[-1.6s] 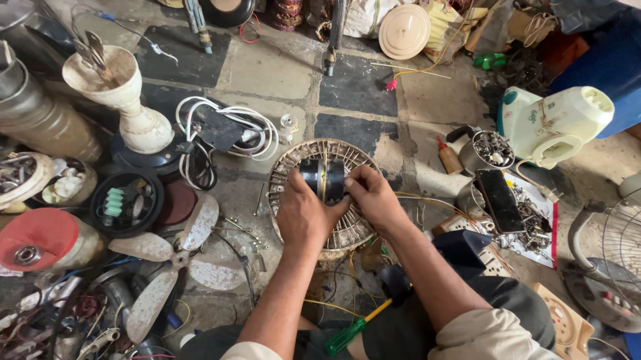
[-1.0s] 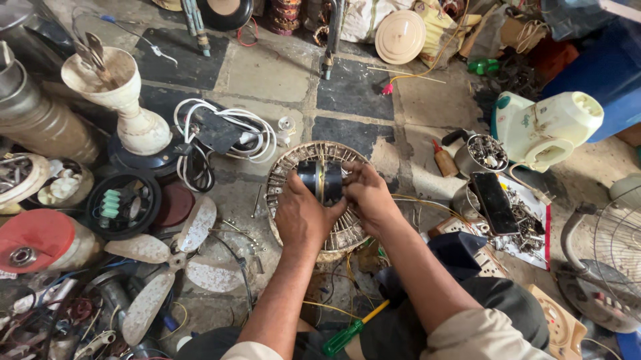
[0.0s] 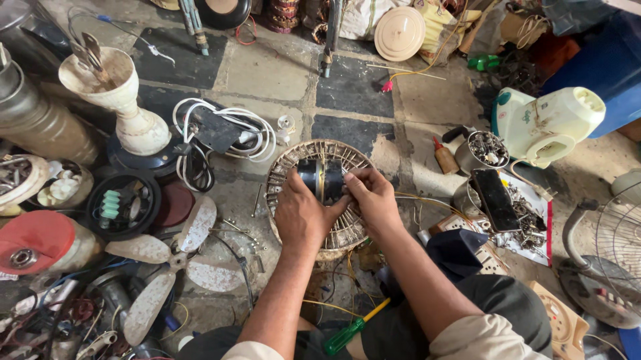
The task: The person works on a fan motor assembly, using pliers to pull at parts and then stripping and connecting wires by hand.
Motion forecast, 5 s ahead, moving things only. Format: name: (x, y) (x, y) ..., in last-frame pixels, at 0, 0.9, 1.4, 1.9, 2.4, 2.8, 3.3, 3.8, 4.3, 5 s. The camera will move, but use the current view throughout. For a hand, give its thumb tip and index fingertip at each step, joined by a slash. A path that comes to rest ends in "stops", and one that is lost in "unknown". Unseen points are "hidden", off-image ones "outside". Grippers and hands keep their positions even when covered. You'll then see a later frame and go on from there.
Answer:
black motor end cover: (307, 176) (305, 185) (304, 185) (305, 184) (303, 184) (304, 184) (302, 177) (304, 184) stops
long thin motor bolt: hidden hidden hidden hidden hidden (272, 180) (300, 152) (310, 160) (302, 169) hidden
left hand: (346, 198)/(291, 167) (291, 168)/(288, 180) (284, 167)/(283, 163) (288, 174)/(289, 166) (286, 166)/(287, 169) (243, 165)/(243, 162) (277, 159)/(281, 153) (283, 164)/(285, 159) (277, 169)/(277, 166) (205, 224)/(204, 225)
right hand: (349, 179)/(349, 173) (341, 175)/(343, 182) (340, 177)/(343, 183) (340, 174)/(342, 180) (339, 174)/(342, 181) (341, 173)/(342, 176) (341, 158)/(340, 157) (338, 160)/(337, 156) (326, 158)/(324, 153) (335, 184)/(347, 149)

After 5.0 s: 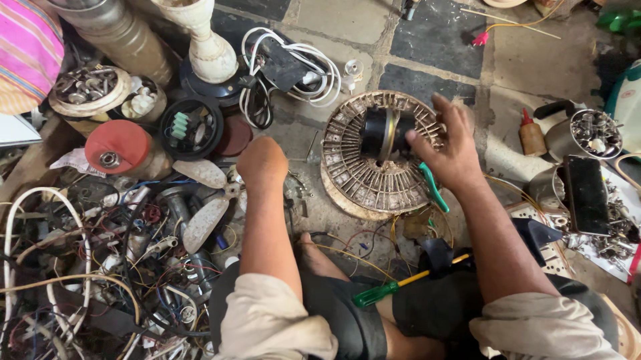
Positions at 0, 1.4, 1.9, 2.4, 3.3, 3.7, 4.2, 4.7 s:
fan motor body with windings and lead wires: (398, 135) (407, 132) (407, 132) (407, 132) (403, 132) (409, 106) (383, 122) (376, 109)
black motor end cover: (374, 132) (382, 129) (382, 129) (382, 129) (377, 130) (378, 98) (359, 109) (344, 99)
green-handled needle-nose pliers: (429, 180) (429, 180) (429, 180) (429, 180) (429, 180) (429, 180) (429, 180) (431, 152)
right hand: (412, 133)/(435, 96) (323, 194)/(323, 183) (312, 191)/(316, 185) (329, 205)/(330, 195) (392, 162)/(407, 102) (392, 131)/(412, 87) (363, 143)/(399, 94) (421, 178)/(450, 145)

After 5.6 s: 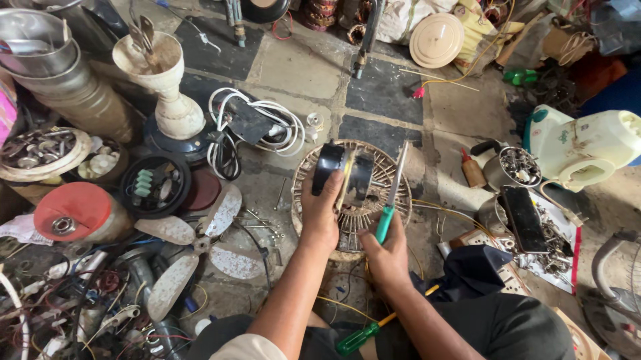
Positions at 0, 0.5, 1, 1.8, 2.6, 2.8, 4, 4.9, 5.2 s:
fan motor body with windings and lead wires: (355, 178) (371, 184) (367, 213) (397, 215) (392, 205) (388, 201) (385, 193) (390, 199) (381, 198)
black motor end cover: (329, 170) (343, 173) (281, 146) (320, 186) (313, 187) stops
green-handled needle-nose pliers: (390, 205) (417, 236) stops
left hand: (337, 176)/(328, 164) (351, 180)/(340, 161) (286, 149)/(294, 145) (311, 173)/(295, 181) (417, 235)/(373, 174) (413, 223)/(373, 176) (399, 217)/(365, 171) (401, 225)/(372, 172) (394, 223)/(360, 171)
right hand: (366, 231)/(377, 218) (378, 207)/(394, 167) (377, 234)/(380, 196) (435, 206)/(394, 198) (423, 195)/(386, 186) (409, 187)/(376, 183) (395, 211)/(401, 175) (393, 174)/(402, 171) (392, 155)/(398, 147)

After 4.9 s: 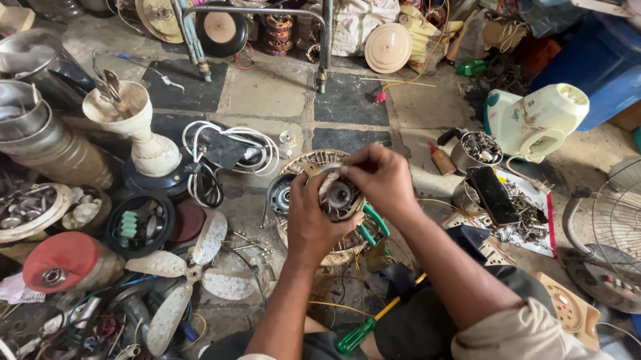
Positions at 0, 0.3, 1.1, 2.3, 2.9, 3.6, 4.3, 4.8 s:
fan motor body with windings and lead wires: (339, 194) (331, 194) (304, 191) (331, 192) (339, 201) (324, 222) stops
green-handled needle-nose pliers: (371, 221) (371, 221) (347, 206) (417, 222) (392, 227) (367, 233) stops
left hand: (360, 217)/(321, 173) (353, 216)/(310, 175) (293, 191)/(288, 185) (355, 211)/(308, 181) (338, 195)/(331, 186) outside outside outside
right hand: (343, 171)/(350, 166) (338, 154)/(342, 146) (348, 228)/(356, 195) (418, 232)/(414, 229) (387, 248)/(393, 225) (375, 299)/(376, 277) (362, 272)/(362, 255) (372, 292)/(373, 274)

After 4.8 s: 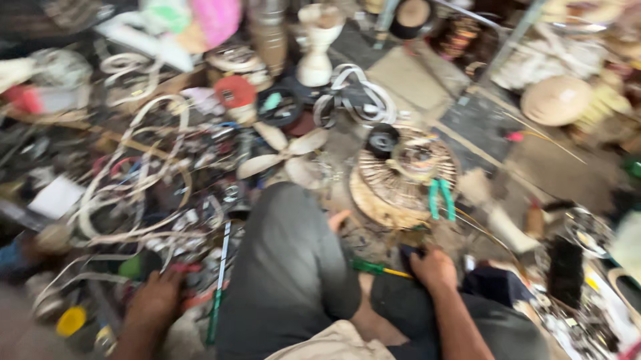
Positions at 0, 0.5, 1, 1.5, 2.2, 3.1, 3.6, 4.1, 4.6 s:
red-handled wire stripper: (184, 270) (177, 237) (572, 114) (506, 147) (471, 165) (455, 159) stops
left hand: (189, 295)/(183, 279) (170, 247)/(161, 244) (533, 114)/(570, 99) (572, 3)/outside (435, 148)/(431, 143) stops
right hand: (414, 255)/(423, 247) (416, 251)/(422, 246) (599, 98)/(511, 78) outside (464, 169)/(475, 151) (454, 173)/(467, 140) (451, 174)/(466, 142) (450, 175)/(465, 147) (449, 176)/(463, 148)

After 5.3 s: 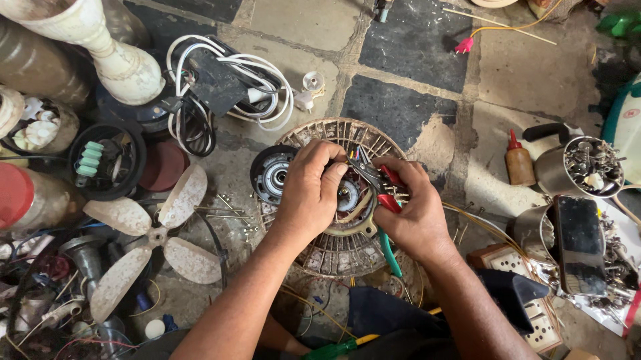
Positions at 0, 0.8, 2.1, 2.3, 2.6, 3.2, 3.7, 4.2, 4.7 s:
red-handled wire stripper: (381, 185) (533, 157) (381, 184) (377, 184) (377, 184) (381, 183) (613, 180) (432, 163) (391, 183)
left hand: (343, 164)/(340, 159) (343, 157)/(337, 151) (346, 162)/(348, 157) (348, 160)/(346, 156) (347, 161)/(344, 155) (347, 160)/(344, 155) (340, 157)/(338, 153) (351, 164)/(350, 149) (352, 163)/(355, 156)
right hand: (381, 209)/(378, 162) (535, 156)/(526, 137) (386, 203)/(395, 141) (382, 204)/(395, 143) (381, 204)/(394, 150) (385, 199)/(391, 158) (585, 170)/(613, 151) (428, 181)/(436, 132) (400, 202)/(394, 147)

